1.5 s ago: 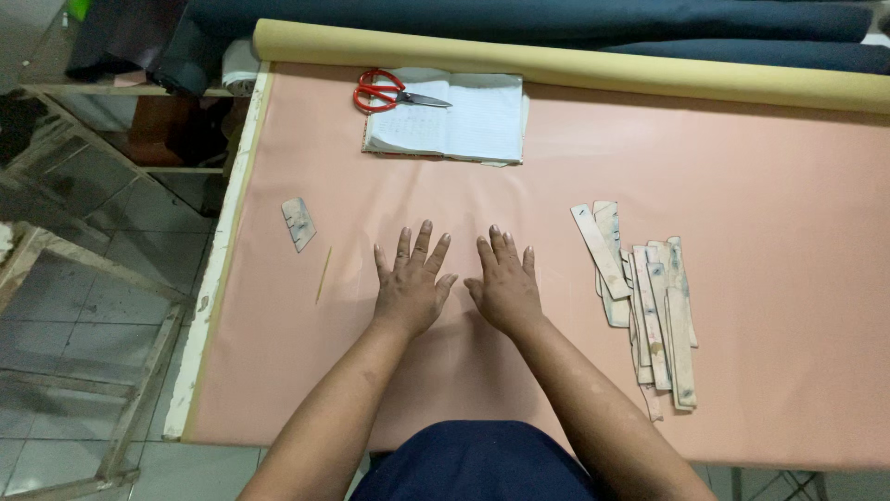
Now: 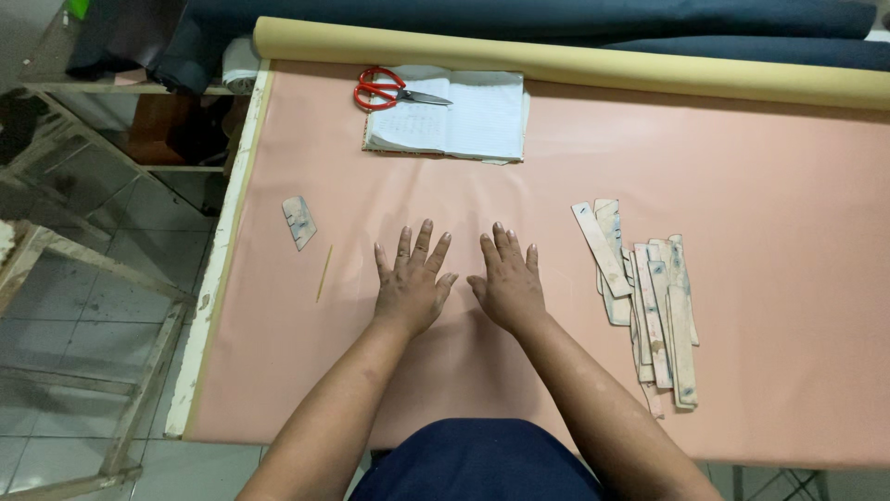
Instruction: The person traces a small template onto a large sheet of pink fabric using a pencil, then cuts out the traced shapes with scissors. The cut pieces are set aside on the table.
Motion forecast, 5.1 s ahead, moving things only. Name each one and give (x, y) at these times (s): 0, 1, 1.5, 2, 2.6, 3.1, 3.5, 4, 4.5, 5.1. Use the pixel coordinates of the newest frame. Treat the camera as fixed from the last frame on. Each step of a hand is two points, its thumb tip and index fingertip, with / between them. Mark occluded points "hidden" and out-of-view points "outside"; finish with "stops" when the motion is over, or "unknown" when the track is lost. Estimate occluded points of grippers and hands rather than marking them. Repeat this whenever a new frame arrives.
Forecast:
small notched cardboard template: (298, 223) (298, 223) (298, 223) (298, 223) (298, 223) (298, 223) (297, 219) (367, 220) (341, 238) (334, 237)
thin yellow pencil: (324, 274) (327, 262) (334, 263) (501, 288) (523, 298) (402, 265) (292, 224) (360, 217) (351, 241) (348, 243)
left hand: (460, 272)/(451, 225) (332, 269)/(314, 265) (337, 277)/(313, 268) (499, 299)/(487, 309) (520, 292)/(521, 300) (374, 274)/(369, 260) (275, 291)/(272, 255) (282, 299)/(278, 269) (307, 252)/(324, 235) (304, 253)/(323, 236)
right hand: (468, 277)/(483, 228) outside (561, 272)/(582, 242) (590, 279)/(597, 254) (525, 312)/(523, 283) (413, 281)/(410, 273) (290, 242)/(313, 212) (354, 234)/(373, 224) (353, 254)/(357, 238) (346, 258)/(351, 240)

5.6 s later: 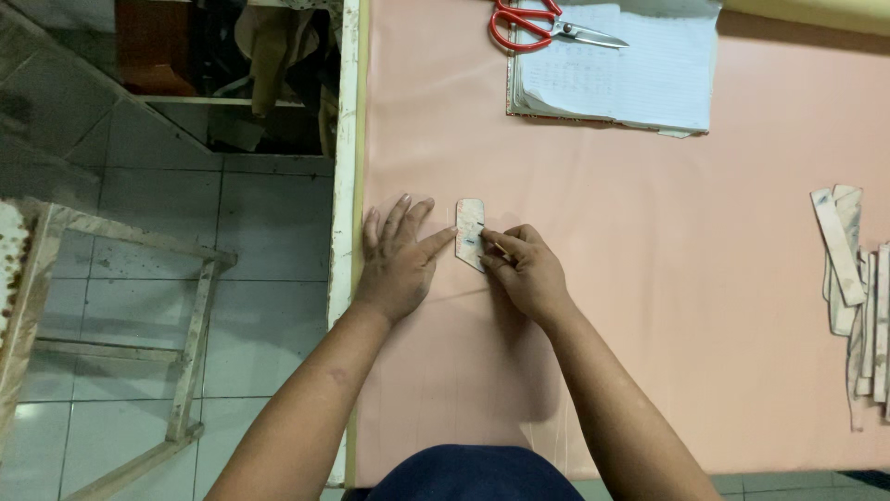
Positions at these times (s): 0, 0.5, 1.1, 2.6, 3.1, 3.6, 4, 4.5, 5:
small notched cardboard template: (470, 232) (471, 234) (470, 234) (470, 210) (468, 230) stops
thin yellow pencil: (496, 246) (497, 247) (495, 252) (458, 233) (466, 194) (494, 207) (496, 225) (497, 244) (498, 265)
left hand: (435, 252)/(455, 233) (444, 252)/(456, 235) (456, 254)/(456, 232) (477, 288)/(476, 252) (471, 273)/(471, 251) (471, 268)/(475, 258) (468, 261)/(472, 252) (461, 254)/(463, 248) (457, 253)/(463, 251)
right hand: (485, 258)/(484, 232) (487, 258)/(484, 231) (487, 257)/(485, 233) (456, 235)/(463, 240) (464, 193)/(466, 195) (492, 210)/(492, 207) (494, 229)/(493, 224) (497, 248)/(494, 242) (500, 270)/(497, 265)

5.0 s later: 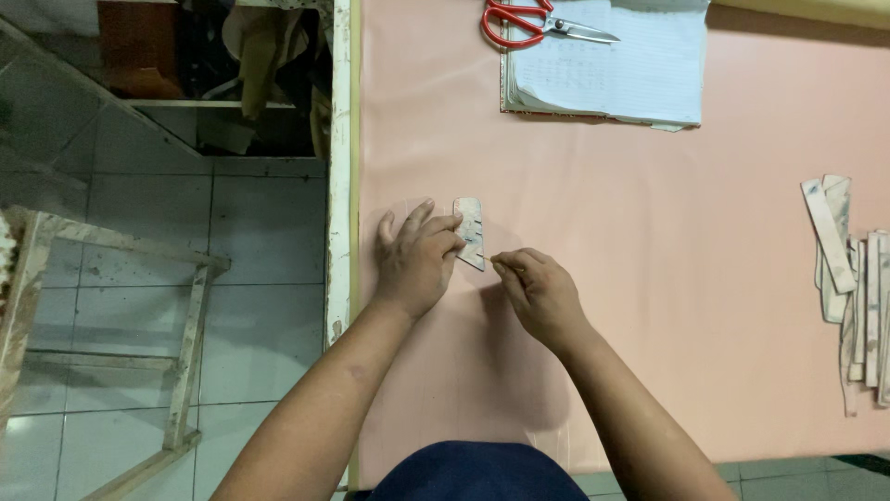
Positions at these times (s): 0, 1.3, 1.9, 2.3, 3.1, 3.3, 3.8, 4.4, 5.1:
small notched cardboard template: (470, 232) (470, 231) (469, 230) (531, 210) (503, 231) stops
thin yellow pencil: (496, 262) (484, 242) (505, 225) (539, 219) (536, 243) (534, 247) (531, 246) (531, 248) (532, 223)
left hand: (455, 251)/(461, 249) (450, 246)/(457, 226) (456, 249)/(454, 218) (458, 249)/(464, 217) (475, 254)/(488, 233) (474, 254)/(488, 233) (475, 252)/(488, 235) (493, 274)/(485, 234) (506, 278)/(498, 260)
right hand: (498, 267)/(495, 262) (486, 246)/(485, 241) (488, 225)/(487, 223) (517, 224)/(529, 206) (519, 250)/(520, 228) (518, 250)/(518, 226) (517, 251)/(517, 227) (518, 252)/(516, 227) (529, 223)/(523, 217)

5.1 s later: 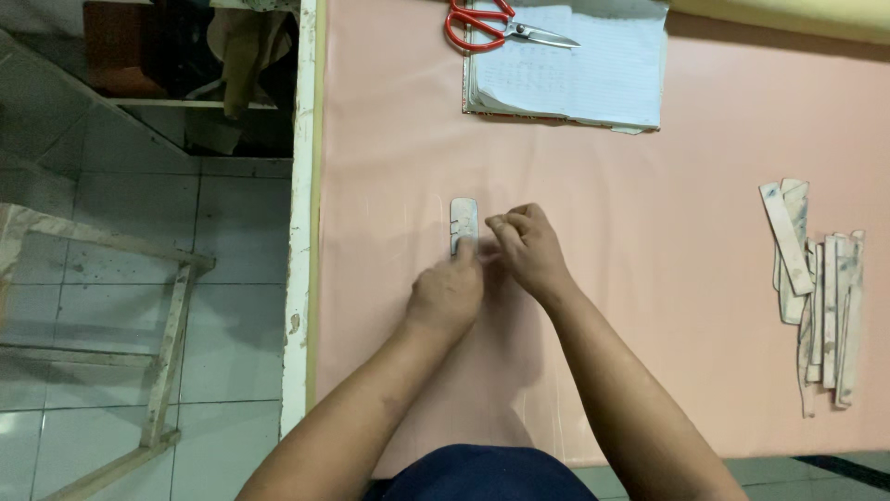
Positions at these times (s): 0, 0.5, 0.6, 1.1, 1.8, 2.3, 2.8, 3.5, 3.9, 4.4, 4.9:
small notched cardboard template: (463, 227) (464, 218) (465, 218) (463, 215) (462, 228) (464, 228) (465, 228) (465, 231) (466, 230) (464, 230) (534, 224)
thin yellow pencil: (494, 223) (459, 241) (459, 242) (459, 228) (462, 201) (462, 189) (489, 222) (466, 269) (477, 239) (507, 228) (554, 233)
left hand: (470, 276)/(464, 259) (477, 289)/(474, 256) (476, 294)/(476, 258) (473, 301)/(467, 259) (468, 267)/(470, 263) (458, 262)/(471, 252) (464, 265)/(468, 254) (451, 266)/(454, 260) (451, 264)/(456, 261) (455, 265)/(455, 248) (452, 264)/(459, 231)
right hand: (490, 222)/(486, 217) (453, 247)/(461, 253) (451, 248)/(458, 253) (457, 233)/(462, 235) (460, 205)/(464, 208) (460, 191)/(462, 193) (489, 223)/(491, 222) (471, 270)/(470, 266) (486, 239)/(486, 235) (495, 231)/(485, 231) (531, 237)/(544, 230)

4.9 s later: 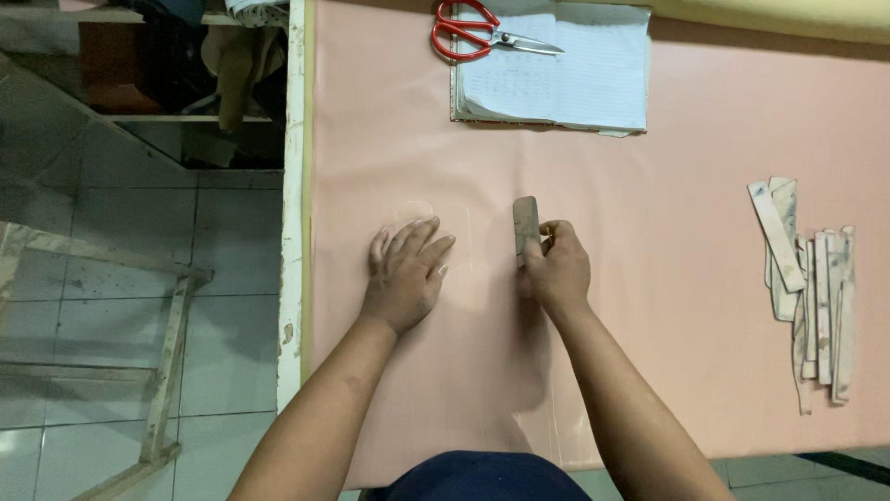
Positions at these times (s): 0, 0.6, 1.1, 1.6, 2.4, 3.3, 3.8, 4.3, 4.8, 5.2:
small notched cardboard template: (526, 228) (490, 237) stops
thin yellow pencil: (545, 237) (516, 257) (517, 258) (517, 260) (518, 217) (483, 204) (512, 208) (515, 234) (516, 260) (518, 272)
left hand: (445, 270)/(451, 237) (454, 264)/(478, 236) (456, 262)/(479, 236) (461, 258)/(481, 236) (493, 276)/(485, 248) (491, 278)/(486, 256) (490, 262)/(495, 253) (484, 259)/(492, 249) (482, 258)/(484, 257) (478, 258)/(484, 255)
right hand: (523, 241)/(535, 234) (503, 264)/(506, 244) (505, 266)/(504, 241) (505, 268)/(504, 242) (518, 224)/(515, 220) (484, 198)/(490, 200) (512, 208)/(516, 208) (519, 234)/(521, 231) (521, 260)/(524, 257) (523, 272)/(525, 269)

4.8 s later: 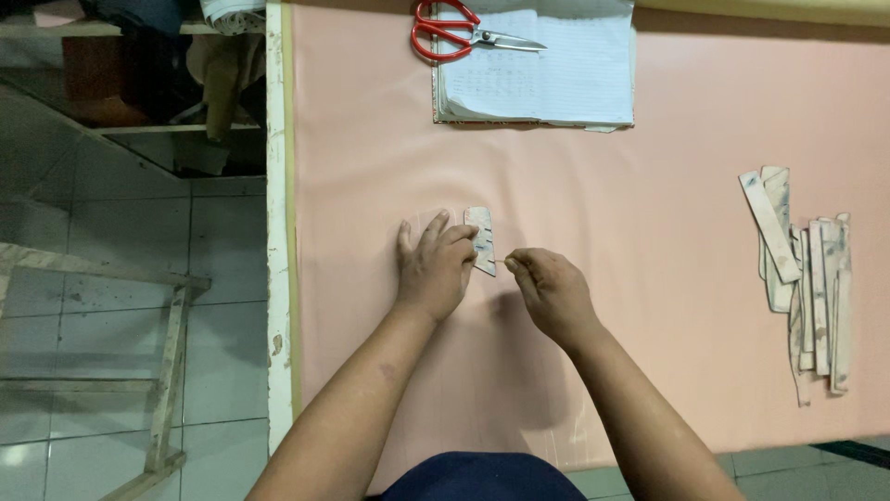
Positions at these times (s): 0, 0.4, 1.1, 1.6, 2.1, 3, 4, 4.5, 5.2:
small notched cardboard template: (481, 241) (481, 239) (481, 238) (479, 238) (503, 231) (567, 233) (508, 238) stops
thin yellow pencil: (505, 262) (507, 273) (484, 262) (484, 247) (516, 233) (579, 241) (540, 245) stops
left hand: (472, 260)/(474, 258) (468, 260)/(474, 257) (465, 262)/(471, 258) (462, 262)/(471, 260) (459, 256)/(455, 219) (473, 267)/(462, 228) (494, 263)/(493, 234) (494, 264)/(492, 240) (499, 270)/(493, 237)
right hand: (510, 262)/(514, 258) (512, 273)/(514, 270) (496, 266)/(496, 260) (493, 248)/(496, 245) (486, 251)/(521, 223) (553, 252)/(577, 232) (524, 250)/(524, 228) stops

